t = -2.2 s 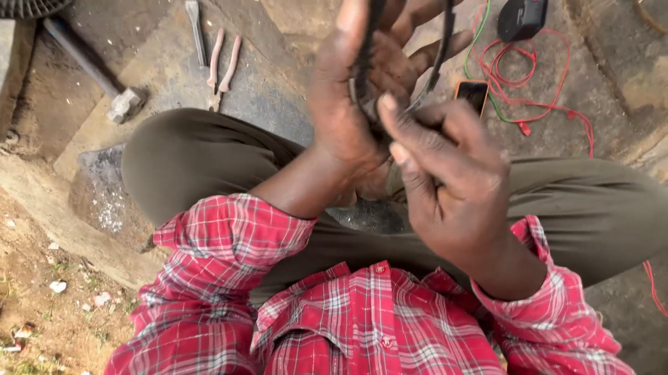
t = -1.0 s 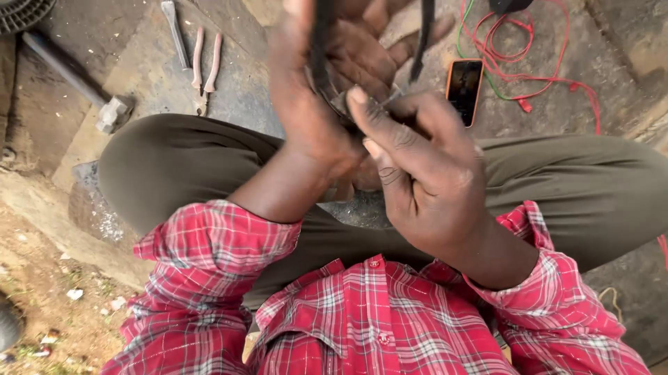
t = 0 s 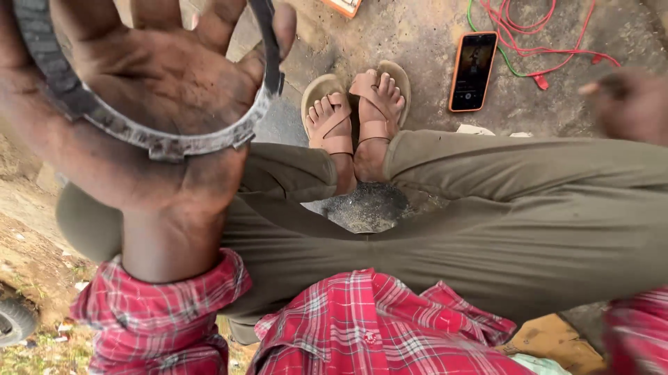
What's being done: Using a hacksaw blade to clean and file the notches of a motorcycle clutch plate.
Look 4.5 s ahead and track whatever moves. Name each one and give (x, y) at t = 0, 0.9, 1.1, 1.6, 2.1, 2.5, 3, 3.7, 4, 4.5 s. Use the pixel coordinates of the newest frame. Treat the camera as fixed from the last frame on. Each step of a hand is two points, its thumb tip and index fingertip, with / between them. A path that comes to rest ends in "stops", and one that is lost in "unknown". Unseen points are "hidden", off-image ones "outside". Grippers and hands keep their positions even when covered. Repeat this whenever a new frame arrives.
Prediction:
ring-shaped motorcycle clutch plate: (148, 47) (216, 19) (216, 19) (228, 47) outside (238, 20) (250, 18) (256, 34) (236, 34) (242, 38)
hacksaw blade with yellow end: (397, 115) (482, 87) (474, 78) (503, 11) (439, 65) (309, 177) (328, 169) (281, 191) (278, 177) (286, 182)
left hand: outside (104, 1)/outside outside (132, 34)/outside outside outside outside (160, 12)/outside (142, 12)/outside (144, 2)/outside

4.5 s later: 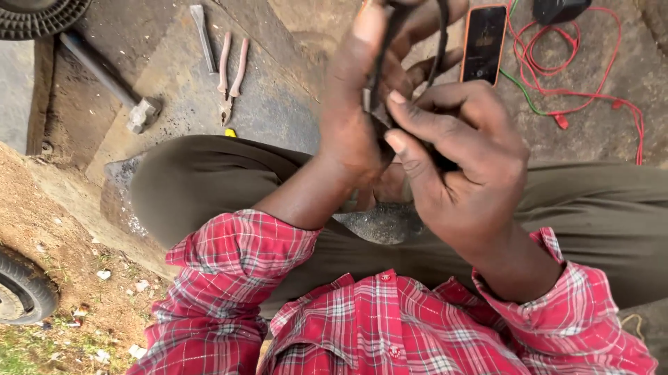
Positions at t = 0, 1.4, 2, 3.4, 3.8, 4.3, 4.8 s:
ring-shaped motorcycle clutch plate: (407, 57) (400, 44) (424, 62) (428, 59) (411, 64) (415, 54) (405, 56)
hacksaw blade with yellow end: (436, 156) (422, 149) (433, 153) (451, 154) (436, 166) (443, 160) (448, 164)
left hand: (358, 24)/(419, 11) (354, 21)/(417, 5) (371, 19)/(434, 9) (373, 33)/(435, 15) (352, 21)/(427, 7) (360, 28)/(426, 8) (347, 32)/outside
right hand: (389, 127)/(397, 93) (389, 114)/(396, 85) (392, 122)/(397, 92) (403, 121)/(412, 99) (386, 131)/(390, 101) (395, 124)/(400, 96) (393, 135)/(398, 102)

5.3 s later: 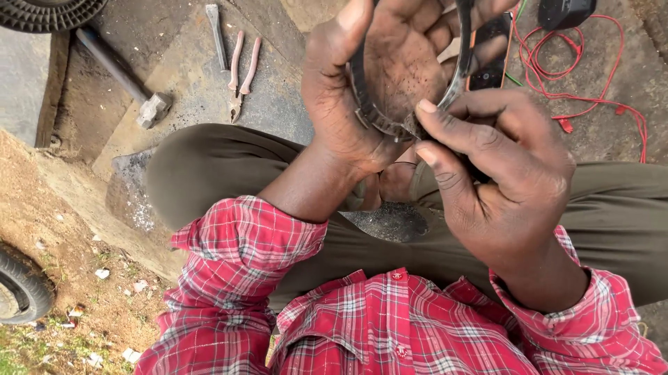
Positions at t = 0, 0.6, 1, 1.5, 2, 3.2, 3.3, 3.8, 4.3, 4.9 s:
ring-shaped motorcycle clutch plate: (409, 54) (418, 42) (388, 43) (386, 41) (385, 46) (401, 62) (407, 61) (406, 56) stops
hacksaw blade with yellow end: (468, 167) (458, 171) (454, 161) (488, 154) (472, 159) hidden hidden (598, 59) (588, 137) (551, 214)
left hand: (329, 15)/outside (336, 40)/outside (359, 55)/(368, 3) (376, 61)/outside (354, 21)/outside outside (330, 7)/outside (332, 36)/(378, 21) (332, 47)/(388, 32) (335, 33)/(412, 13)
right hand: (413, 139)/(427, 105) (407, 141)/(415, 107) (405, 130)/(412, 99) (436, 126)/(447, 100) (426, 129)/(438, 98) (667, 49)/(634, 49) (648, 54)/(617, 56) (546, 90)/(565, 73) (495, 95)/(508, 81) (455, 118)/(471, 113)

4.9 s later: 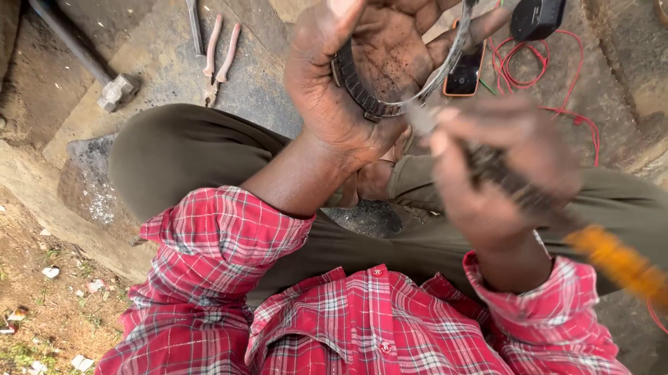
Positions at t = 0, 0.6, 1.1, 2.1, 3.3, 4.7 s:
ring-shaped motorcycle clutch plate: (402, 42) (390, 37) (394, 42) (384, 35) (413, 40) (407, 41)
hacksaw blade with yellow end: (548, 210) (550, 194) (555, 194) (570, 179) (582, 205) (546, 220)
left hand: (331, 12)/outside (354, 34)/outside (358, 39)/outside (339, 34)/outside outside outside
right hand: (452, 111)/(469, 106) (444, 113)/(465, 111) (443, 109)/(460, 104) (442, 115)/(462, 112) (476, 105)/(493, 106) (467, 114)/(486, 116)

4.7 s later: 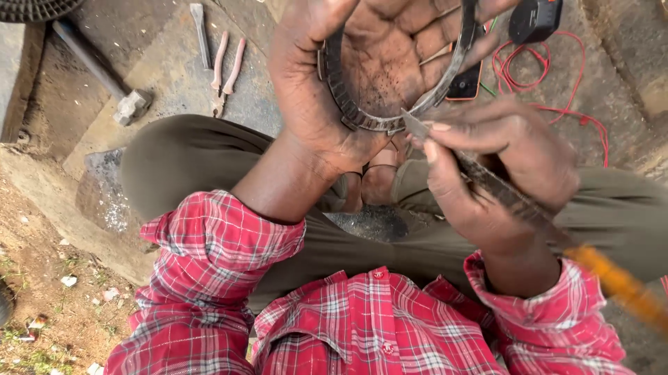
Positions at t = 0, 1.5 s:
ring-shaped motorcycle clutch plate: (397, 50) (372, 49)
hacksaw blade with yellow end: (538, 221) (539, 205)
left hand: outside (312, 50)/outside
right hand: (457, 118)/(474, 120) (433, 123)/(450, 120)

